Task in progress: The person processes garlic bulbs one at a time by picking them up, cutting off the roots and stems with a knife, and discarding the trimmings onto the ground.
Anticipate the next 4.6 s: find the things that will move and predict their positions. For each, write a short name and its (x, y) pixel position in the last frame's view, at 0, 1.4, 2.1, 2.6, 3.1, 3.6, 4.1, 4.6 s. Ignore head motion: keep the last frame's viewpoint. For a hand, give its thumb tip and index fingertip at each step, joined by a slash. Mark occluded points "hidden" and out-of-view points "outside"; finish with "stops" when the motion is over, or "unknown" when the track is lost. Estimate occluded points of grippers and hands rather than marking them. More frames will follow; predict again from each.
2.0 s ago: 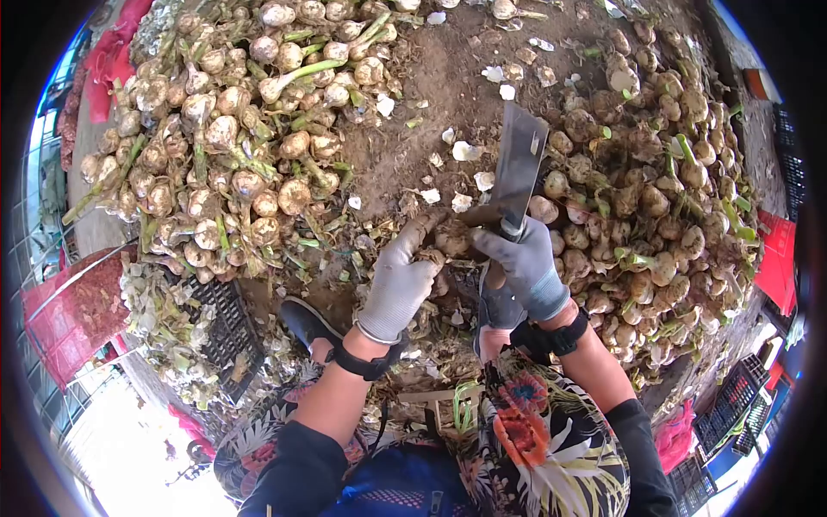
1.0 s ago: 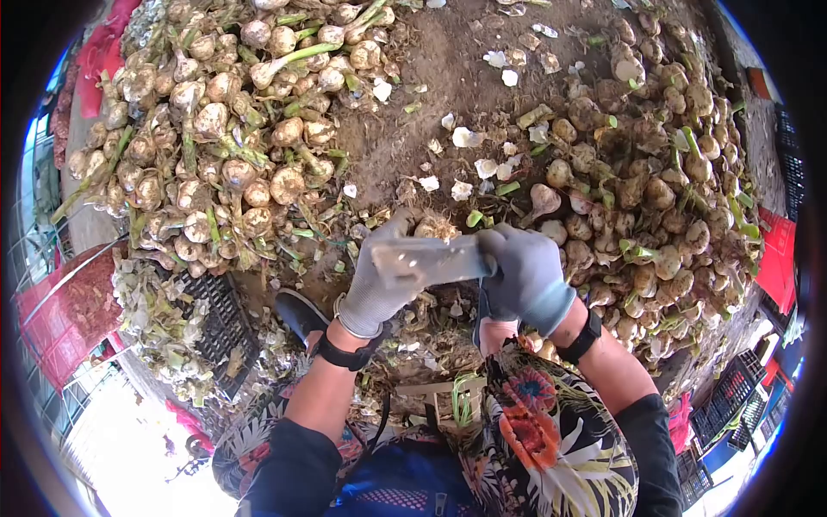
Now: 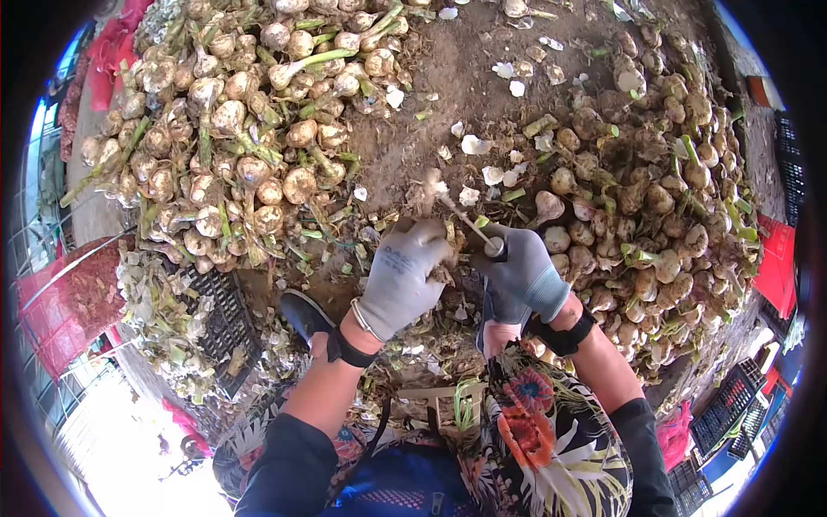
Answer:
steel cleaver knife: (463, 217) (497, 152) (424, 261) (452, 213) (504, 204) (501, 150) (418, 243) (460, 229)
garlic bulb: hidden (431, 215) (427, 226) (429, 241) hidden hidden hidden hidden
garlic bulb: (302, 133) (302, 133) (302, 133) (302, 133) (302, 133) (413, 191) (421, 214) (430, 248)
left hand: (443, 266)/(447, 254) (453, 247)/(433, 204) (421, 275)/(415, 230) (433, 275)/(445, 256) (408, 137)/(383, 103) (419, 209)/(410, 151) (420, 258)/(414, 225) (438, 287)/(433, 244)
right hand: (478, 258)/(478, 242) (466, 217)/(459, 204) (480, 256)/(472, 242) (475, 249)/(474, 234) (495, 256)/(496, 252) (471, 206)/(464, 204) (466, 255)/(460, 226) (489, 250)/(486, 236)

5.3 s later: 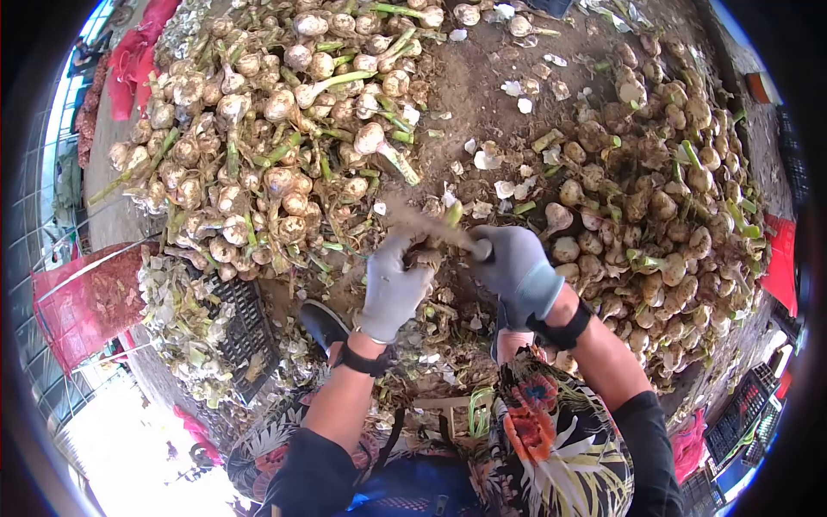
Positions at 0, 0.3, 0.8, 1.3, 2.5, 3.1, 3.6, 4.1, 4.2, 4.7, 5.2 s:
steel cleaver knife: (437, 227) (511, 188) (526, 141) (434, 257) (487, 209) (517, 187) (491, 219) (431, 263) (435, 260) (466, 225) (503, 202)
garlic bulb: (370, 138) (370, 138) (472, 197) (443, 227) (571, 222) hidden hidden hidden hidden hidden hidden
garlic bulb: (354, 189) (354, 189) (354, 189) (354, 189) (354, 189) (379, 183) (442, 228) (439, 232) (439, 229) (442, 274) hidden
left hand: (439, 254)/(441, 235) (457, 153)/(422, 112) (470, 217)/(462, 178) (437, 261)/(428, 220) (531, 283)/(552, 252) (376, 200)/(369, 177) (464, 252)/(454, 221) (432, 278)/(424, 223) (434, 274)/(432, 224) (456, 291)/(458, 276) (451, 200)/(437, 163)
right hand: (475, 257)/(477, 241) (503, 243)/(499, 231) (496, 195)/(489, 192) (491, 269)/(484, 252) (509, 251)/(497, 247) (498, 239)/(496, 233) (474, 244)/(477, 226) (489, 268)/(485, 252) (496, 256)/(491, 241) (476, 263)/(474, 245) (501, 249)/(502, 249)

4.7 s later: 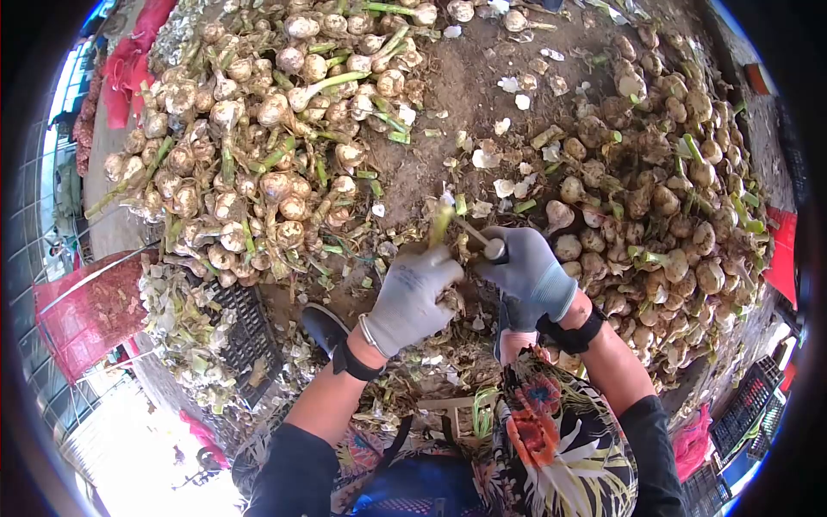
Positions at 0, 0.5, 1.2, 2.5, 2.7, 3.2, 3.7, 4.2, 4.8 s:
steel cleaver knife: (465, 226) (503, 201) (490, 157) (465, 231) (478, 209) (515, 186) (506, 158) (437, 277) (473, 227)
garlic bulb: (344, 186) (344, 186) (439, 228) (437, 259) (509, 259) hidden hidden hidden hidden
garlic bulb: (349, 155) (349, 155) (349, 155) (349, 155) (349, 155) (350, 150) (446, 208) (436, 237) (455, 278)
left hand: (457, 295)/(458, 279) (449, 202)/(434, 165) (457, 254)/(455, 218) (443, 292)/(454, 283) (505, 319)/(525, 315) (368, 166)/(342, 145) (468, 238)/(448, 186) (443, 270)/(442, 229) (464, 295)/(473, 265)
right hand: (476, 265)/(474, 247) (501, 249)/(502, 249) (463, 220)/(462, 209) (482, 268)/(480, 252) (493, 268)/(496, 259) (506, 236)/(506, 232) (474, 219)/(471, 205) (496, 265)/(487, 248) (492, 264)/(492, 247)

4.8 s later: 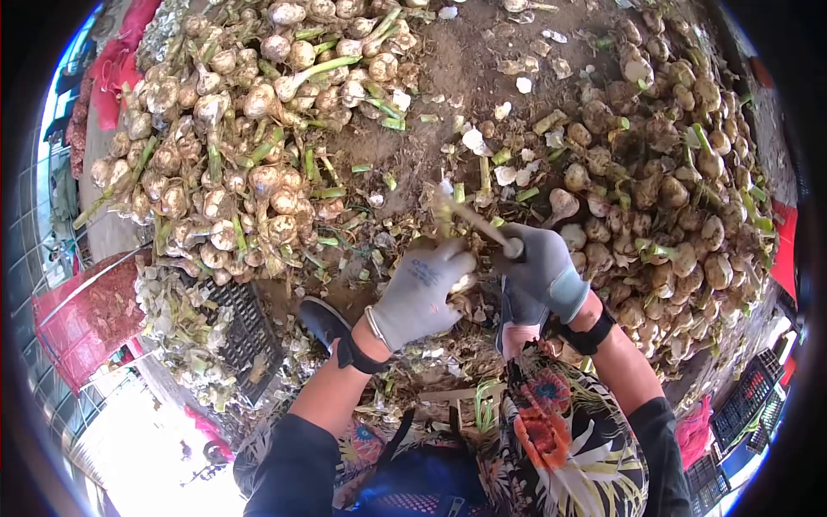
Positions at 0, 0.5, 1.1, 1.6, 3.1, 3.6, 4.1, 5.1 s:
steel cleaver knife: (473, 218) (518, 223) (522, 146) (528, 142) hidden (528, 164) (560, 128) (508, 192)
garlic bulb: hidden hidden (353, 103) (456, 213) (514, 245) hidden hidden hidden
garlic bulb: (382, 67) (382, 67) (382, 67) (382, 67) (382, 67) (389, 69) (485, 174) (461, 243)
left hand: (465, 291)/(474, 259) (513, 160)/(508, 116) (363, 110)/(346, 96) (479, 238)/(468, 199) (517, 286)/(549, 278) (391, 85)/(384, 55) (513, 211)/(487, 153) (475, 264)/(468, 214)
right hand: (494, 258)/(493, 240) (514, 248)/(515, 238) (504, 204)/(504, 199) (479, 212)/(473, 193) (501, 281)/(504, 266) (522, 223)/(523, 218) (507, 183)/(501, 171) (541, 230)/(541, 214)

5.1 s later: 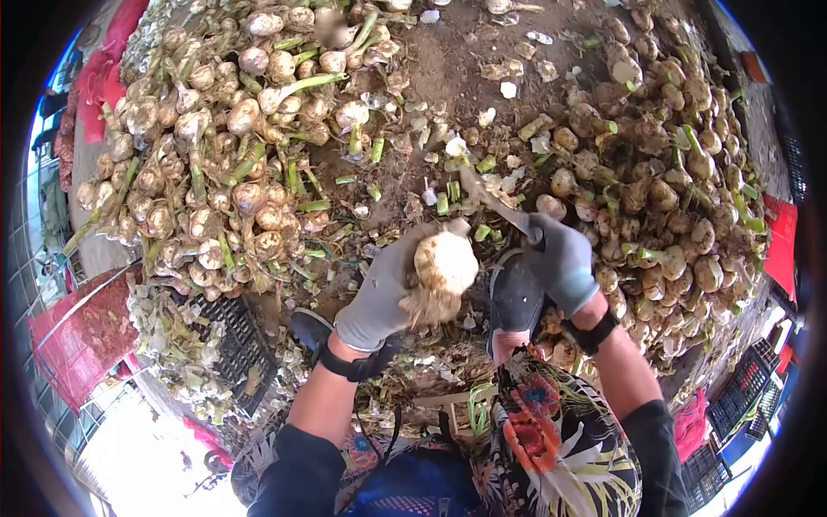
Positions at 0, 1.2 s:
steel cleaver knife: (494, 202) (541, 136)
garlic bulb: (351, 116) (460, 163)
left hand: (459, 286)/(451, 233) (428, 198)/(428, 179)
right hand: (527, 239)/(528, 222) (495, 188)/(487, 182)

